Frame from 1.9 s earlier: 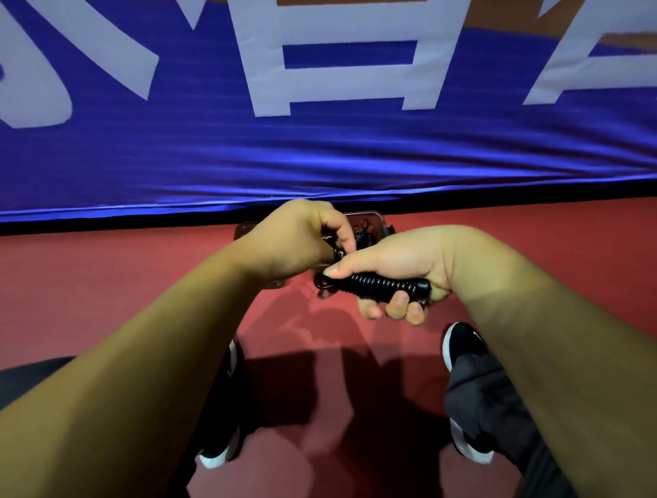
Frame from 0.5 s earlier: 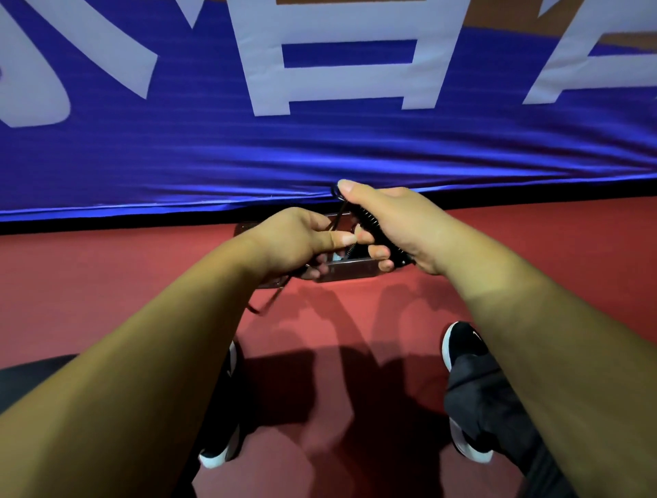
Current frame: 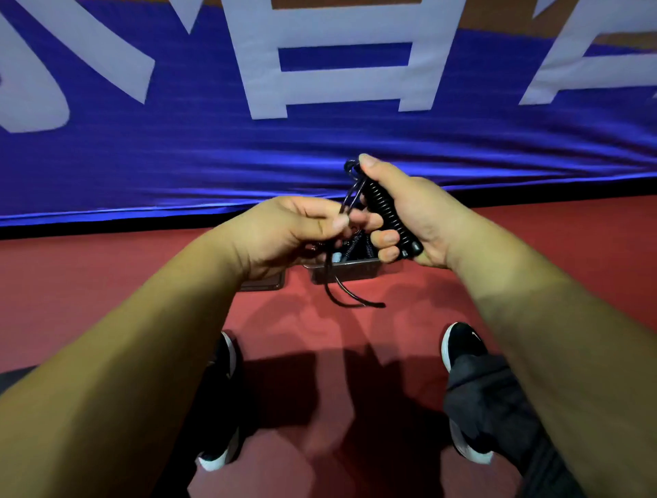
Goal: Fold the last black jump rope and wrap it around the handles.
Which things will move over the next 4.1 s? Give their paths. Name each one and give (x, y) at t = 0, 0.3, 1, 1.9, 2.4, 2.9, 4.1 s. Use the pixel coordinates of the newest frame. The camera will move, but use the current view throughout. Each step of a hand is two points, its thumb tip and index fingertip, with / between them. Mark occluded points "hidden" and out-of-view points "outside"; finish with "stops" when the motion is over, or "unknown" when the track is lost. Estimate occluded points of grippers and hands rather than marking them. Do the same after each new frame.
black jump rope with ribbed handles: (382, 205) (370, 250) (378, 281) (358, 205) (327, 237) (345, 249) (352, 250)
left hand: (345, 228)/(360, 227) (333, 260)/(338, 254) (345, 245)/(366, 243) (309, 204)/(310, 230) (298, 212)/(303, 205) (314, 226)/(326, 213) (318, 212)/(335, 213)
right hand: (357, 159)/(358, 207) (327, 216)/(345, 259) (338, 261)/(353, 276) (342, 198)/(355, 197) (308, 241)/(317, 225) (330, 214)/(326, 229) (338, 211)/(314, 231)

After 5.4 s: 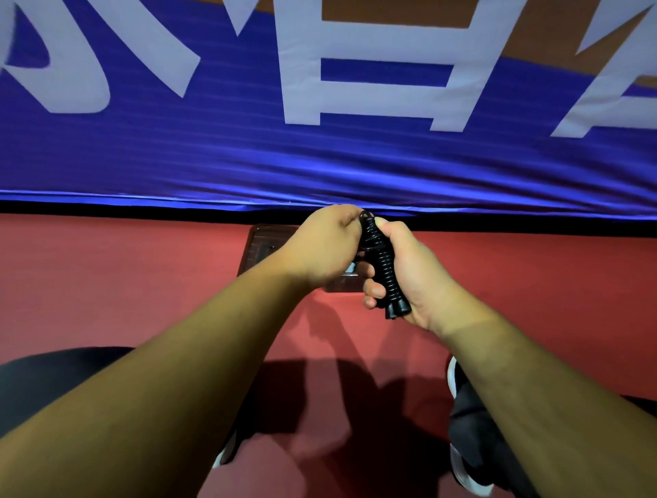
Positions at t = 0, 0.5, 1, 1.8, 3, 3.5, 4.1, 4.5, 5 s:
black jump rope with ribbed handles: (382, 263) (379, 264) (374, 261) (376, 266) (368, 260) (383, 260) (369, 260) (378, 261) (376, 257)
left hand: (356, 226)/(371, 240) (354, 216)/(360, 219) (348, 225)/(356, 235) (351, 227)/(348, 230) (350, 215)/(356, 205) (362, 223)/(367, 216) (352, 204)/(352, 204) (363, 203)/(367, 200) (345, 205)/(348, 202)
right hand: (374, 222)/(355, 246) (373, 218)/(357, 244) (361, 214)/(353, 236) (366, 223)/(353, 242) (365, 213)/(346, 242) (377, 215)/(359, 243) (343, 246)/(348, 256) (343, 255)/(359, 254) (357, 256)/(375, 265)

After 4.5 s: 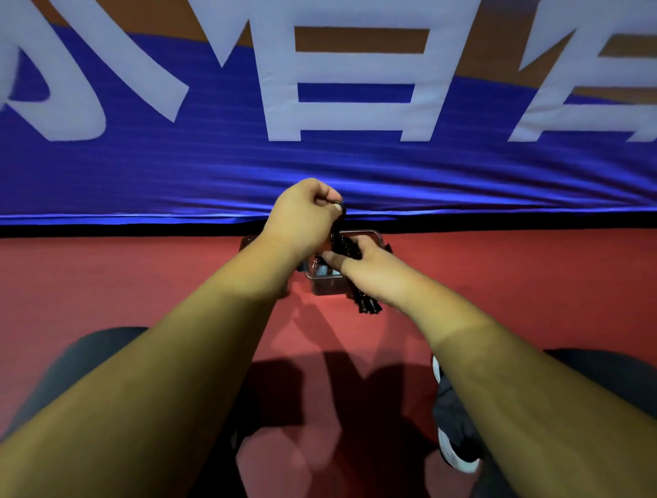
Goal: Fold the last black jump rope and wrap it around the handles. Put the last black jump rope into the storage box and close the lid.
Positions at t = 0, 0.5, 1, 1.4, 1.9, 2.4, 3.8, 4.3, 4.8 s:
black jump rope with ribbed handles: (352, 257) (352, 255) (337, 252) (333, 256) (326, 252) (326, 252) hidden hidden hidden
dark translucent box lid with handle: (250, 244) (250, 244) (250, 244) (250, 244) (250, 244) (265, 243) (338, 219) (344, 224) (345, 225)
left hand: (337, 207)/(339, 205) (322, 211)/(325, 208) (322, 236)/(334, 226) (324, 246)/(329, 234) (288, 272)/(285, 273) (271, 296)/(274, 287) (317, 241)/(313, 238) (307, 246)/(305, 248) (307, 249)/(298, 251)
right hand: (322, 254)/(338, 252) (337, 255)/(353, 262) (331, 251)/(338, 254) (338, 252)/(342, 257) (307, 251)/(298, 253) (287, 274)/(277, 276) (381, 241)/(396, 251) (384, 253)/(388, 257) (383, 253)/(397, 257)

